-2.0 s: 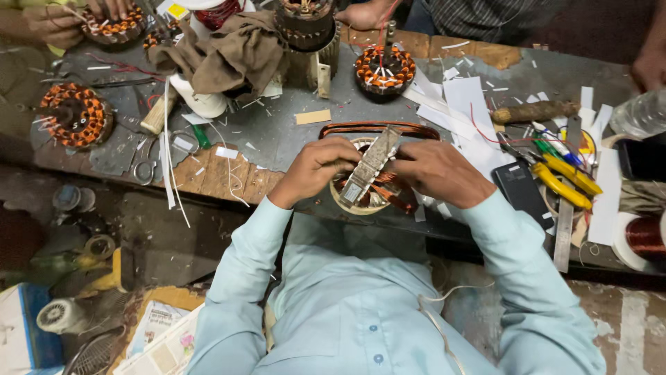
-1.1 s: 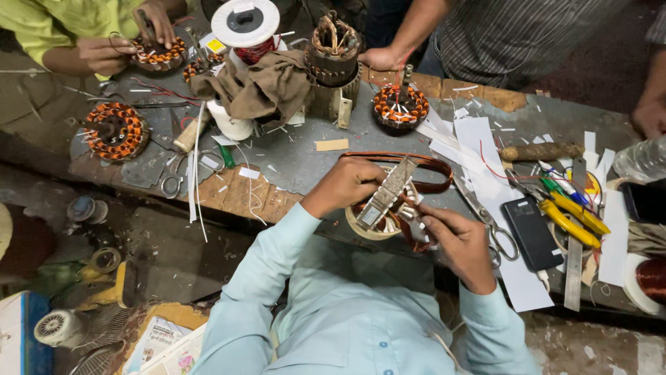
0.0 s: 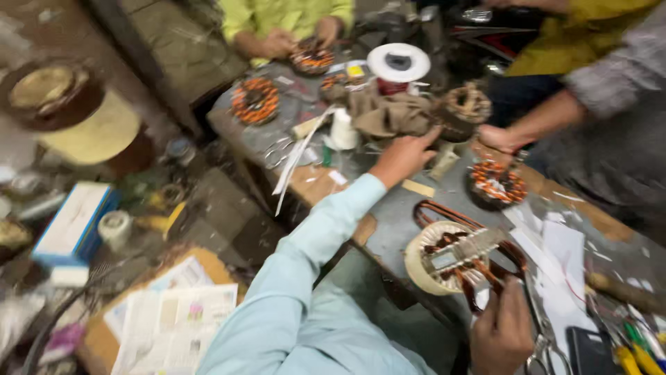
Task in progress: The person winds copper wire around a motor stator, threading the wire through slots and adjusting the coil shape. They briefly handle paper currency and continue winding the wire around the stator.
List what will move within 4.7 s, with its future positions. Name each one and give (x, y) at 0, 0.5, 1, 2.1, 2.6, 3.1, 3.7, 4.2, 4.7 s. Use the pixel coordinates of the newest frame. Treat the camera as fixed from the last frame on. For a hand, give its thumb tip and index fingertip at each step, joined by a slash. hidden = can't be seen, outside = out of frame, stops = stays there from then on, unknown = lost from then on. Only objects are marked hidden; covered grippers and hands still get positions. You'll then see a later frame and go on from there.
small copper wire coil: (483, 286) (486, 297) (481, 297) (487, 279) (481, 278) (478, 276) (472, 277) hidden hidden
left hand: (432, 155)/(437, 124) (451, 239)/(464, 231) (448, 257)/(463, 249) (452, 239)/(458, 234) (454, 237)/(459, 234) (453, 236)/(459, 232) (454, 244)/(459, 236) (450, 240)/(459, 232) (449, 238)/(465, 234)
right hand: (495, 290)/(509, 278) (501, 305)/(512, 298) (483, 295)/(500, 285) (494, 279)/(503, 276) (497, 281)/(504, 265) (488, 265)/(496, 256) (481, 267)/(487, 259) (485, 264)/(493, 261) (485, 266)/(495, 263)

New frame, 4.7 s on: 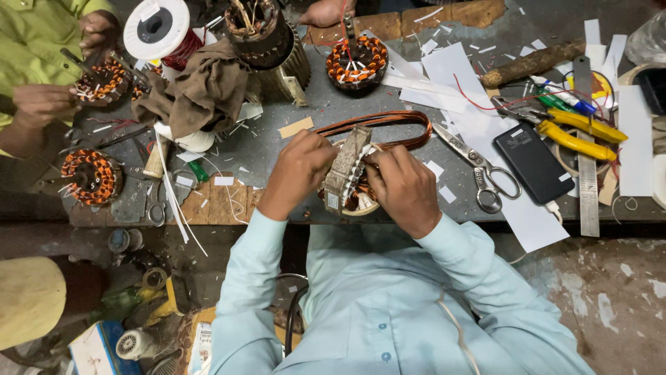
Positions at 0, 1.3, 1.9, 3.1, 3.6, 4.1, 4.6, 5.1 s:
small copper wire coil: hidden (394, 194) (394, 194) (378, 200) (388, 200) (386, 213) (386, 211) (396, 214)
left hand: (327, 165)/(336, 151) (371, 278)/(368, 268) (394, 258)/(396, 244) (338, 168)/(337, 157) (313, 183)/(305, 156) (352, 195)/(317, 160) (364, 185)/(322, 173) (344, 239)/(330, 227)
right hand: (368, 169)/(373, 162) (445, 234)/(457, 208) (405, 257)/(404, 249) (373, 181)/(370, 172) (383, 188)/(386, 172) (403, 208)/(391, 191) (403, 204)/(390, 193) (418, 236)/(416, 227)

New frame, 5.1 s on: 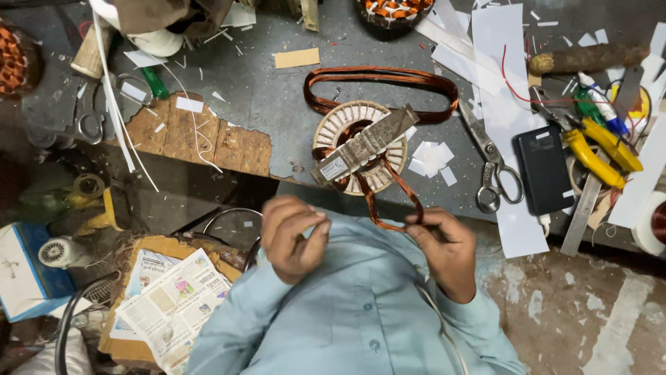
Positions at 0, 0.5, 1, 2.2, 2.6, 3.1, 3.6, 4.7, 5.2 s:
small copper wire coil: (391, 197) (396, 198) (396, 199) (394, 201) (391, 203) (389, 197) (387, 191) (383, 147) (376, 151)
left hand: (332, 216)/(323, 203) (370, 212)/(378, 208) (371, 211)/(378, 210) (379, 225)/(380, 212) (374, 236)/(379, 223) (396, 226)/(409, 214) (361, 239)/(359, 218) (359, 140)/(368, 123) (333, 137)/(349, 120)
right hand: (410, 228)/(411, 218) (423, 222)/(427, 217) (433, 218)/(433, 219) (421, 229)/(423, 221) (416, 240)/(409, 225) (402, 201)/(399, 195) (369, 195)/(371, 169) (380, 172)/(390, 164) (390, 155)/(406, 138)

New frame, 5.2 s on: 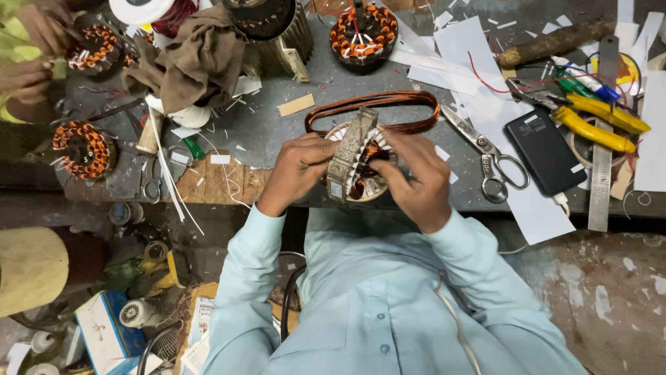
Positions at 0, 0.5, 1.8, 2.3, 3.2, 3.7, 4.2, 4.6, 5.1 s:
small white paper piece: hidden hidden hidden hidden hidden hidden (422, 209) (419, 203) (384, 224)
left hand: (331, 161)/(341, 144) (324, 163)/(336, 151) (325, 173)/(324, 172) (321, 172)/(324, 168) (323, 178)/(331, 164) (315, 229)/(318, 219) (388, 249)/(393, 236) (392, 248)/(393, 228) (374, 235)/(376, 217)
right hand: (376, 164)/(384, 147) (370, 182)/(372, 170) (368, 186)/(368, 172) (370, 183)/(372, 169) (378, 186)/(366, 172) (436, 214)/(452, 178) (428, 219)/(426, 211) (429, 209)/(423, 203) (392, 231)/(393, 216)

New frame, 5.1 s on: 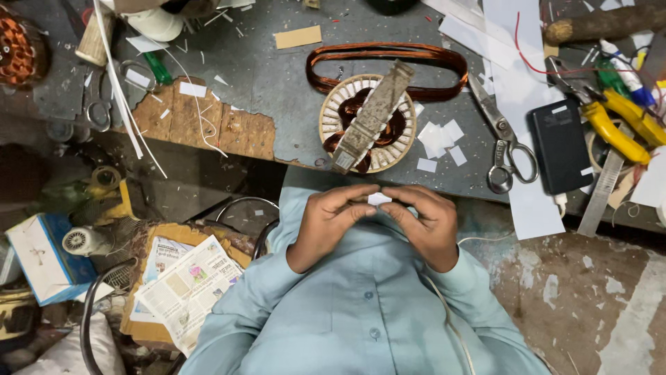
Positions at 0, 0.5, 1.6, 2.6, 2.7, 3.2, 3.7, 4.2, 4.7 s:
grey metal motor stator: (373, 117) (373, 117) (362, 124) (366, 114) (367, 118) (361, 114) (357, 116) (359, 118) (368, 117)
small copper wire coil: (391, 130) (391, 130) (391, 130) (391, 130) (391, 130) (391, 130) (380, 129) (379, 142) (386, 136)
small white paper piece: (379, 198) (386, 159) hidden hidden hidden hidden hidden hidden hidden
left hand: (366, 208)/(370, 189) (295, 151)/(297, 140) (327, 132)/(336, 117) (353, 149)/(328, 67) (342, 133)/(333, 74) (333, 122)/(349, 103) (336, 114)/(353, 97) (336, 122)/(353, 108) (351, 120)/(358, 96)
right hand: (387, 206)/(390, 190) (401, 170)/(405, 163) (377, 153)/(379, 143) (388, 123)/(395, 101) (389, 126)/(395, 99) (407, 124)/(391, 108) (398, 134)/(390, 122) (392, 128)/(391, 112) (396, 120)/(402, 109)

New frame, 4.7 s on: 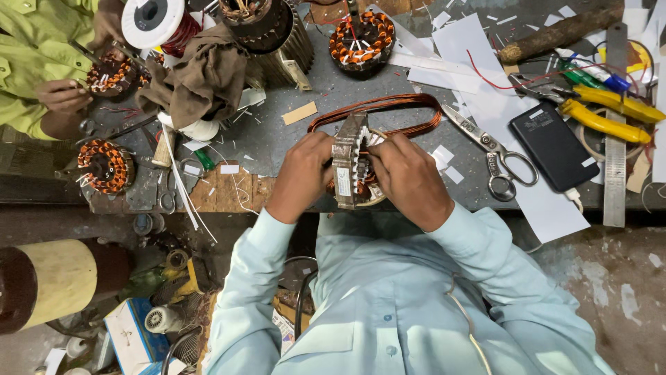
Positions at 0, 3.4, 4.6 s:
grey metal motor stator: (350, 160) hidden (334, 145)
small copper wire coil: (365, 173) hidden (324, 168)
left hand: (342, 165)/(342, 146) (355, 125)/(354, 115) (302, 147)/(300, 133)
right hand: (375, 159)/(377, 149) (347, 147)/(347, 139) (381, 139)/(379, 130)

